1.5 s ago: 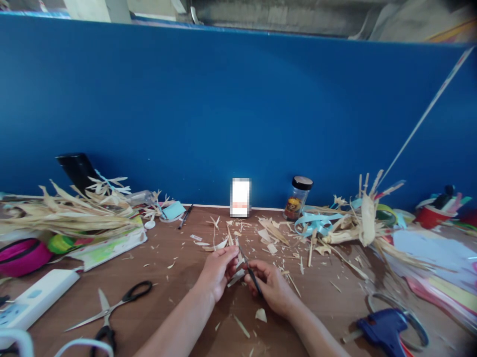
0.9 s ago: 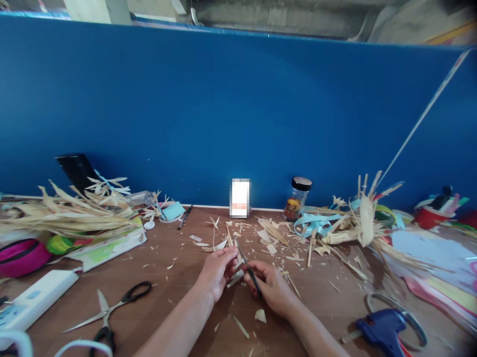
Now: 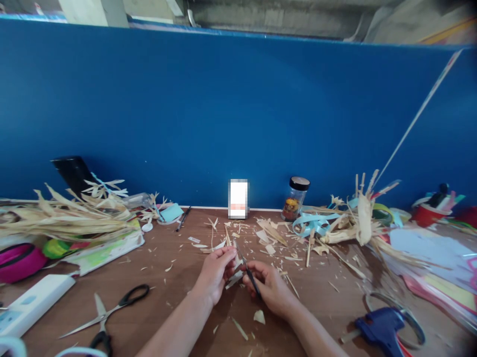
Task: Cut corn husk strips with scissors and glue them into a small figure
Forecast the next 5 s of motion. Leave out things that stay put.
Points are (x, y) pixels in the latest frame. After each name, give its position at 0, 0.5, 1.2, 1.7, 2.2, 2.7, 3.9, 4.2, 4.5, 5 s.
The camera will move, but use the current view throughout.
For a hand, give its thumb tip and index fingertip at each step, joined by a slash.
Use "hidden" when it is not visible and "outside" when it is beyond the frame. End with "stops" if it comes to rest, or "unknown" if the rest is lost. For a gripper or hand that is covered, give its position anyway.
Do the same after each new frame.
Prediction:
left hand: (238, 249)/(236, 252) (233, 248)/(230, 245) (245, 257)/(243, 255) (241, 254)/(238, 251) (238, 249)/(236, 249) stops

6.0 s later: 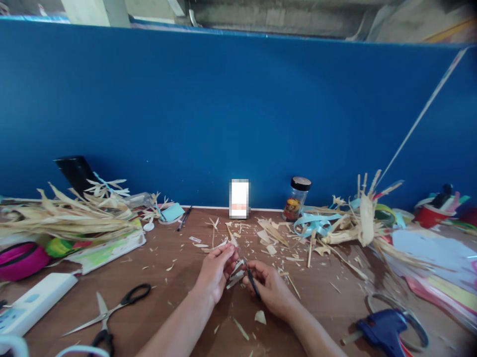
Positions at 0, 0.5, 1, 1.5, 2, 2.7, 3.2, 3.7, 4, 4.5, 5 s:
small corn husk piece: (235, 249) (234, 252) (234, 253) (233, 252) (233, 252) (233, 251) (232, 249) (191, 231) (199, 244) (199, 246) (195, 243)
left hand: (235, 248)/(234, 246) (234, 247)/(233, 248) (235, 246)/(234, 249) (235, 246)/(234, 248) (235, 246)/(234, 248) (234, 246)/(233, 247) (235, 250)/(234, 244) (193, 231)/(193, 226) (200, 244)/(203, 240) (199, 247)/(203, 243) (190, 244)/(194, 247)

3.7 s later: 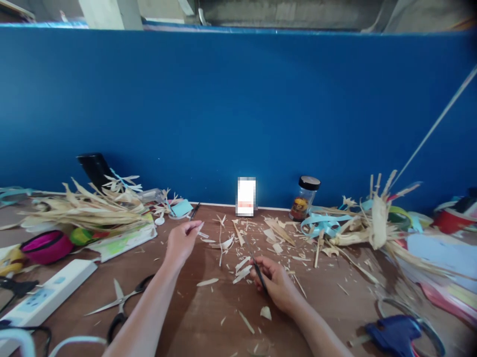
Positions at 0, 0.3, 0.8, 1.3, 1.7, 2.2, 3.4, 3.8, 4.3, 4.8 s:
small black-handled scissors: (258, 270) (257, 270) (257, 269) (257, 269) (257, 269) (256, 269) (260, 263) (259, 263) (264, 262) (265, 258)
small corn husk piece: (200, 226) (207, 239) (207, 241) (203, 238) stops
leaf-shaped corn husk strip: (207, 282) (207, 282) (207, 282) (207, 282) (207, 282) (207, 282) (204, 231) (204, 235) (203, 241) (203, 241)
left hand: (201, 226)/(201, 222) (208, 239)/(210, 235) (206, 241)/(210, 239) (198, 239)/(202, 242) (199, 237)/(202, 240) (206, 273)/(205, 271) (203, 233)/(205, 235) (203, 232)/(207, 229) (239, 261)/(239, 266) (243, 257)/(244, 260)
right hand: (250, 271)/(248, 265) (251, 272)/(248, 265) (250, 272)/(248, 265) (251, 272)/(248, 265) (251, 272)/(248, 266) (250, 270)/(249, 266) (254, 264)/(253, 261) (254, 265)/(252, 261) (258, 260)/(256, 257) (260, 257)/(258, 254)

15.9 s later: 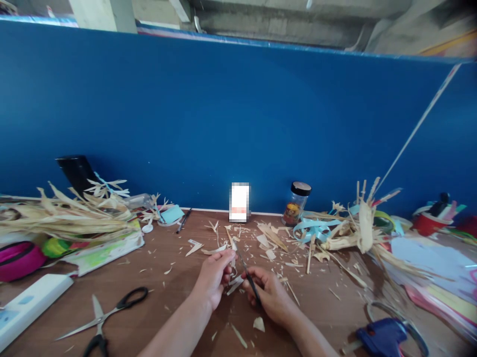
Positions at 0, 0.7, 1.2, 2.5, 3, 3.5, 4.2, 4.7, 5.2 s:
short corn husk strip: (234, 250) (240, 254) (242, 260) (236, 251) stops
left hand: (236, 251)/(235, 254) (239, 255)/(233, 253) (244, 262)/(243, 260) (239, 252)/(237, 255) stops

